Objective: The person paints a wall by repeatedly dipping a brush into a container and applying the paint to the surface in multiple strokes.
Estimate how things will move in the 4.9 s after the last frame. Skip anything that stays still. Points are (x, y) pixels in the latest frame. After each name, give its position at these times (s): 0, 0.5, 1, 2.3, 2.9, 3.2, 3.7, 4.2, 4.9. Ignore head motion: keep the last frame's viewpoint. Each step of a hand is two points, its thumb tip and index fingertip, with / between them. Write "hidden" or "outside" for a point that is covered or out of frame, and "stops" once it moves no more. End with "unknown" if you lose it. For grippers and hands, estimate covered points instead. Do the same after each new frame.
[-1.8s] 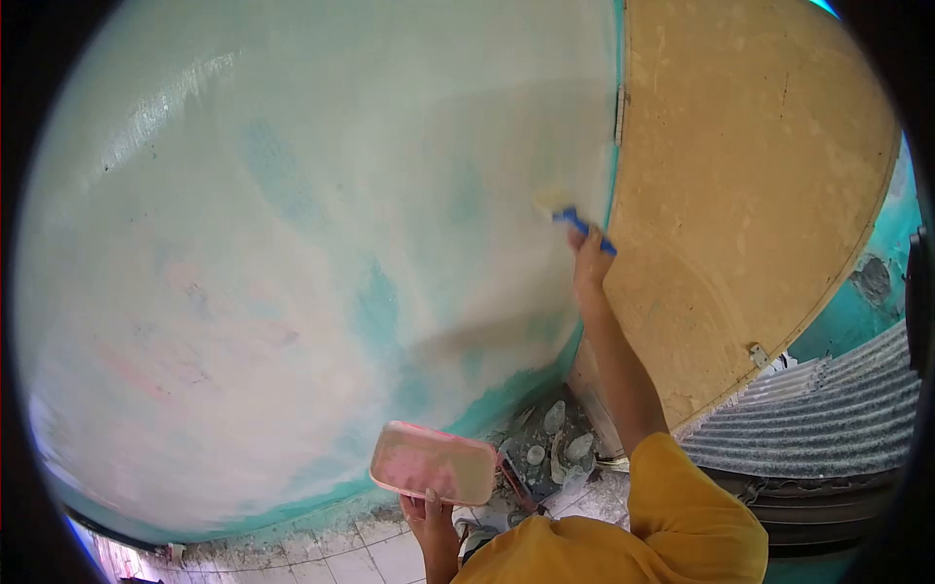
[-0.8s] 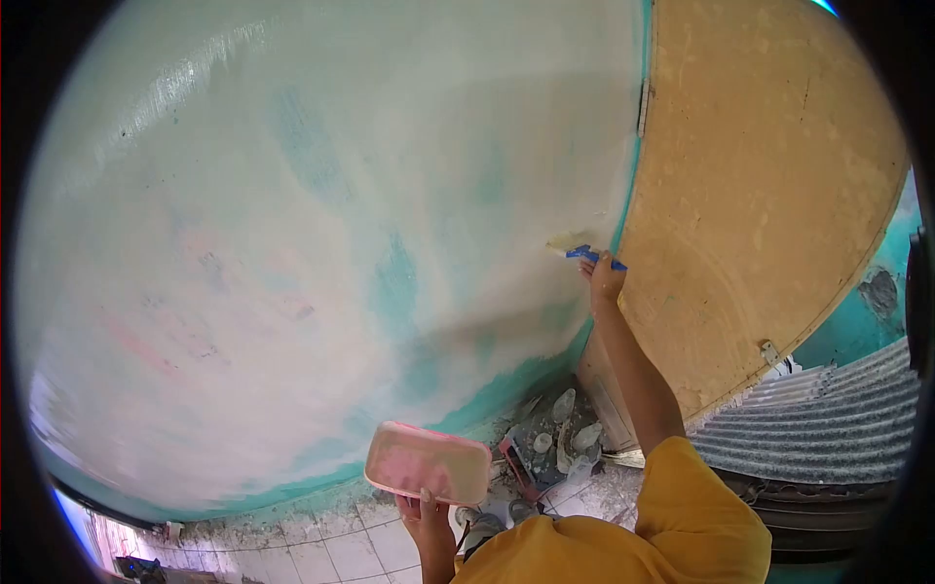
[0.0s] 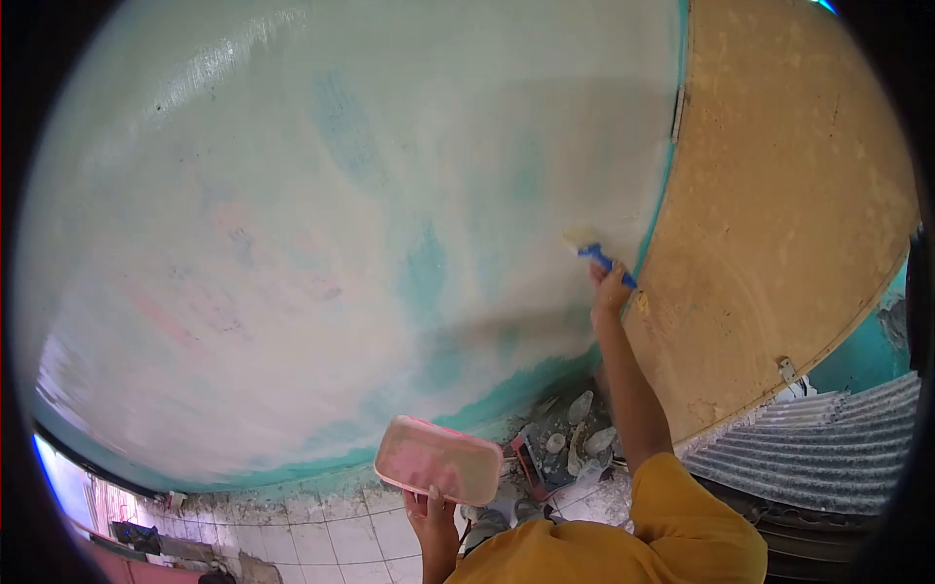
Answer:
blue-handled paintbrush: (593, 253) (585, 104) (557, 288) (510, 142) (515, 335) (499, 398) (471, 446) (502, 432) (520, 410)
pink plastic paint container: (438, 460) (445, 465) (428, 477) (417, 476) (398, 468) (396, 445) (403, 450) (409, 448) (436, 458)
left hand: (436, 486)/(416, 467) (442, 490)/(422, 469) (427, 501)/(406, 483) (415, 502)/(400, 486) (399, 493)/(380, 477) (405, 476)/(379, 458) (431, 485)/(384, 462) (426, 482)/(394, 463) (437, 486)/(418, 465)
right hand: (618, 259)/(607, 257) (622, 113)/(604, 111) (576, 280)/(566, 278) (549, 165)/(533, 157) (535, 332)/(527, 332) (532, 377)/(524, 382) (478, 434)/(482, 438) (521, 413)/(520, 424) (544, 400)/(538, 398)

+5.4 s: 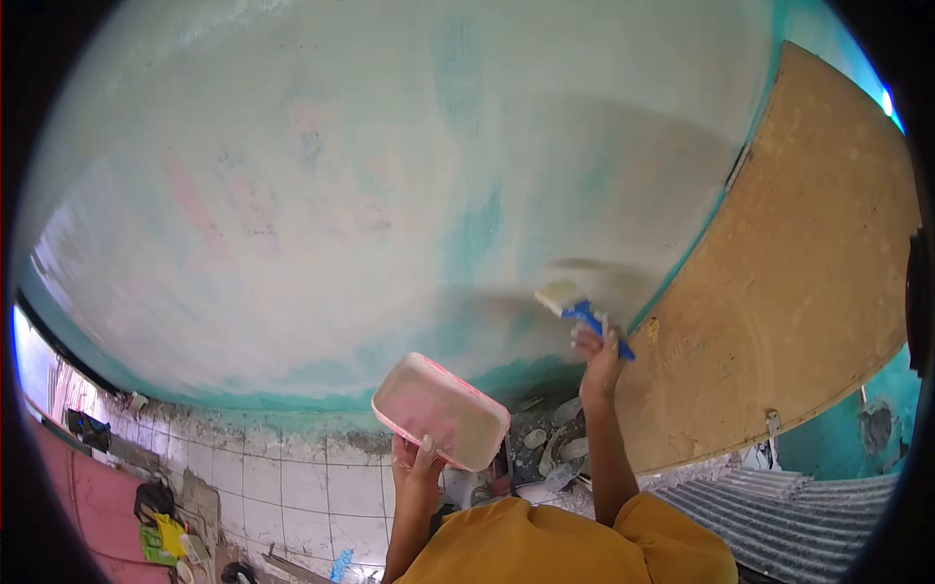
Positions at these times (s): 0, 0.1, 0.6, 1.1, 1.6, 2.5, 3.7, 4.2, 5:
blue-handled paintbrush: (580, 312) (585, 270) (539, 305) (576, 176) (548, 253) (554, 200) (588, 181) (587, 226) (600, 233)
pink plastic paint container: (440, 412) (440, 410) (408, 386) (384, 365) (369, 357) (351, 363) (367, 371) (395, 381) (450, 408)
left hand: (431, 438)/(417, 415) (430, 436)/(418, 414) (390, 405)/(384, 390) (363, 374)/(365, 362) (345, 365)/(351, 354) (329, 369)/(340, 360) (342, 377)/(352, 365) (368, 391)/(380, 378) (432, 423)/(430, 407)
right hand: (611, 320)/(600, 314) (618, 291)/(606, 283) (558, 311)/(555, 309) (602, 204)/(594, 195) (570, 257)/(559, 257) (580, 208)/(568, 207) (613, 210)/(604, 199) (612, 230)/(600, 231) (618, 238)/(609, 239)

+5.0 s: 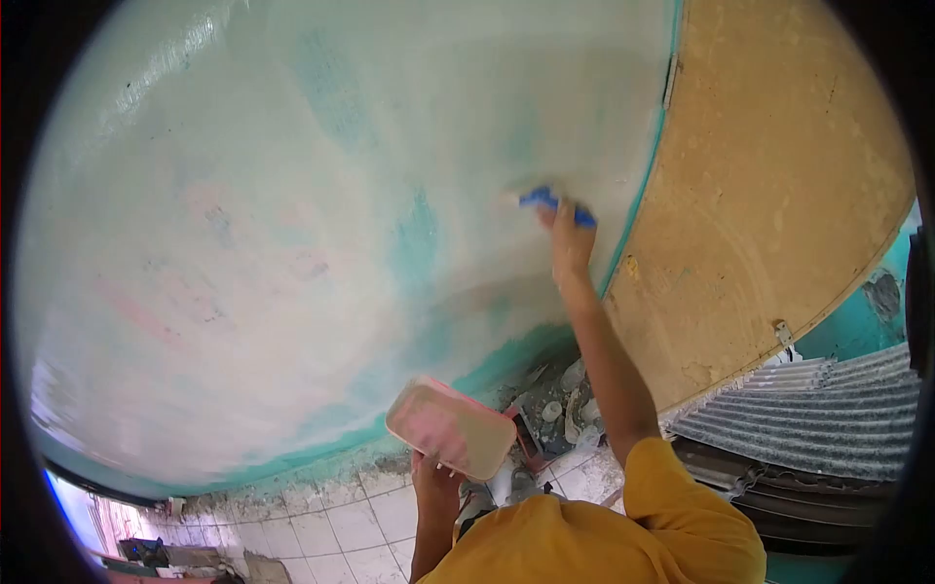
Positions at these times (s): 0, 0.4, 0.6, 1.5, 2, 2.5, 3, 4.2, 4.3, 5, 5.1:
blue-handled paintbrush: (544, 199) (555, 159) (538, 289) (501, 393) (513, 385) (509, 377) (509, 358) (500, 64) (509, 28) outside outside
pink plastic paint container: (450, 428) (439, 405) (425, 388) (413, 395) (414, 399) (428, 407) (425, 409) (326, 417) (326, 418) (415, 394) (449, 386)
left hand: (436, 450)/(431, 431) (428, 433)/(416, 413) (423, 418)/(403, 398) (444, 432)/(386, 410) (441, 433)/(395, 414) (435, 433)/(411, 418) (423, 436)/(406, 420) (317, 446)/(318, 426) (315, 445)/(317, 425) (406, 425)/(395, 401) (442, 416)/(426, 395)
right hand: (564, 198)/(555, 201) (605, 161)/(588, 166) (586, 259)/(574, 270) (515, 373)/(521, 386) (530, 355)/(534, 372) (520, 364)/(525, 368) (535, 347)/(528, 344) (533, 59)/(508, 53) (533, 23)/(515, 17) outside outside

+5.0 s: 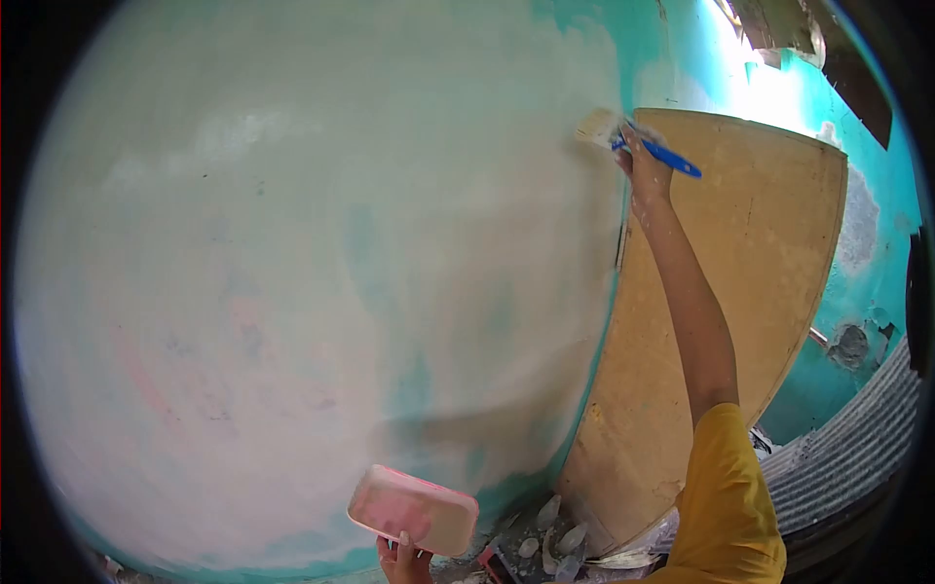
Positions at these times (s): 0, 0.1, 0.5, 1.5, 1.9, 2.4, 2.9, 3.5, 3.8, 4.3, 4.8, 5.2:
blue-handled paintbrush: (625, 139) (632, 120) (590, 106) (584, 191) (594, 109) (570, 267) (553, 330) (559, 222) (548, 355) (593, 423) (580, 464) (584, 467)
pink plastic paint container: (412, 511) (441, 506) (502, 486) (513, 479) (511, 488) (517, 490) (523, 501) (518, 505) (518, 488) (523, 480) (531, 474) (518, 482)
left hand: (405, 533)/(391, 517) (438, 527)/(419, 514) (505, 507)/(477, 501) (524, 501)/(488, 501) (519, 508)/(489, 506) (530, 509)/(492, 509) (535, 517)/(500, 518) (525, 523)/(496, 523) (525, 507)/(496, 505) (537, 493)/(500, 494) (566, 485)/(511, 490) (551, 498)/(496, 502)
right hand: (626, 129)/(631, 129) (627, 112)/(633, 105) (594, 114)/(591, 103) (587, 196)/(588, 184) (601, 117)/(601, 106) (576, 272)/(575, 266) (561, 336)/(550, 323) (566, 228)/(562, 217) (550, 359)/(544, 348) (594, 414)/(587, 412) (575, 461)/(579, 460) (582, 460)/(586, 466)

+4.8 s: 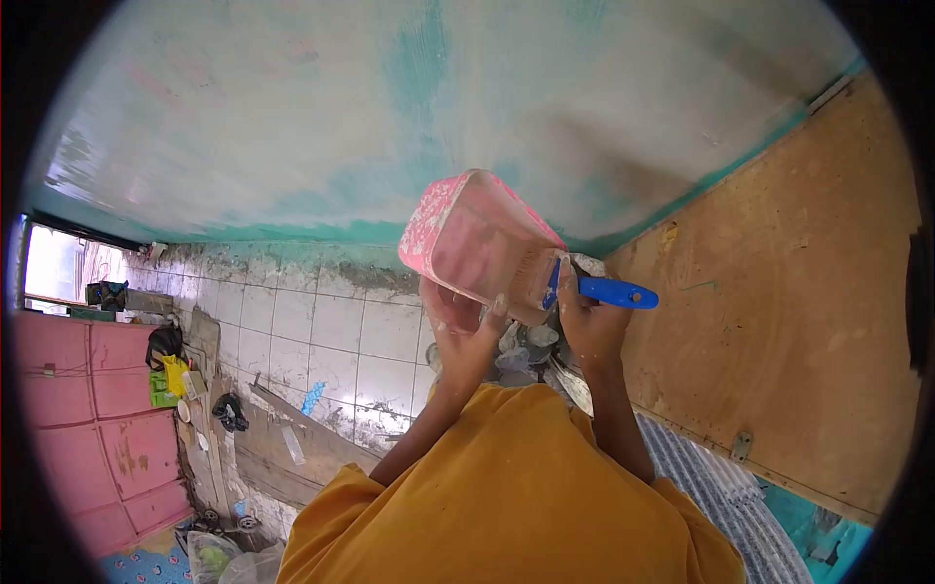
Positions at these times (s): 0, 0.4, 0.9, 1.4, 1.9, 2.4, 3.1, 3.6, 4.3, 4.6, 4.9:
blue-handled paintbrush: (567, 283) (562, 293) (581, 298) (674, 300) (747, 171) (736, 174) (700, 197) (743, 162) (799, 123) (692, 196) (710, 179)
pink plastic paint container: (478, 245) (456, 243) (409, 241) (441, 246) (500, 254) (534, 262) (532, 270) (528, 269) (521, 268) (514, 267) (505, 261)
left hand: (507, 299)/(439, 248) (477, 298)/(413, 251) (410, 292)/(374, 247) (421, 282)/(400, 242) (494, 286)/(453, 251) (533, 293)/(488, 263) (533, 305)/(487, 275) (526, 303)/(483, 275) (519, 299)/(477, 273) (513, 298)/(471, 274) (506, 294)/(463, 268)
right hand: (563, 274)/(571, 276) (566, 282)/(567, 295) (592, 277)/(581, 297) (688, 301)/(682, 295) (760, 180)/(753, 175) (751, 179)/(746, 178) (716, 203)/(709, 203) (757, 182)/(750, 174) (812, 148)/(802, 135) (708, 204)/(701, 198) (726, 186)/(720, 183)

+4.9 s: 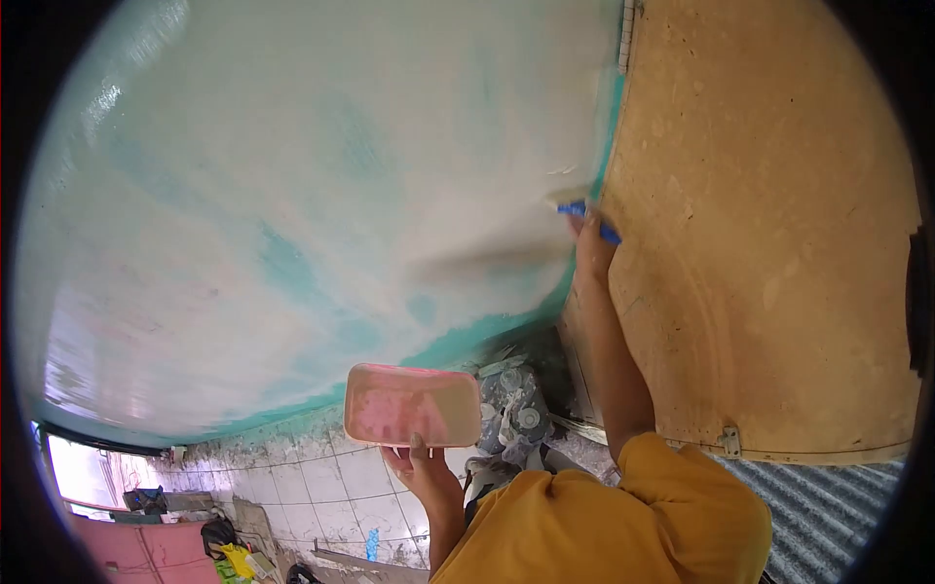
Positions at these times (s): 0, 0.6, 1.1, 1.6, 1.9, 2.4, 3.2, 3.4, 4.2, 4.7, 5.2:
blue-handled paintbrush: (576, 210) (574, 239) (592, 145) (555, 268) (567, 168) (549, 267) (540, 267) (543, 279) (542, 280) (559, 228) (550, 279)
pink plastic paint container: (412, 406) (411, 407) (413, 408) (410, 410) (411, 409) (409, 416) (410, 421) (409, 425) (372, 427) (364, 428) (372, 422)
left hand: (417, 435)/(388, 422) (411, 436)/(394, 422) (411, 437)/(397, 419) (408, 438)/(394, 424) (410, 437)/(395, 422) (406, 445)/(392, 430) (407, 450)/(395, 435) (407, 452)/(395, 438) (364, 451)/(357, 437) (352, 449)/(347, 435) (360, 445)/(355, 428)
right hand: (591, 207)/(589, 204) (588, 243)/(585, 231) (613, 160)/(605, 147) (561, 266)/(562, 260) (583, 173)/(575, 166) (557, 267)/(555, 262) (549, 269)/(545, 264) (555, 277)/(550, 273) (556, 288)/(553, 283) (583, 254)/(576, 242) (561, 283)/(559, 285)

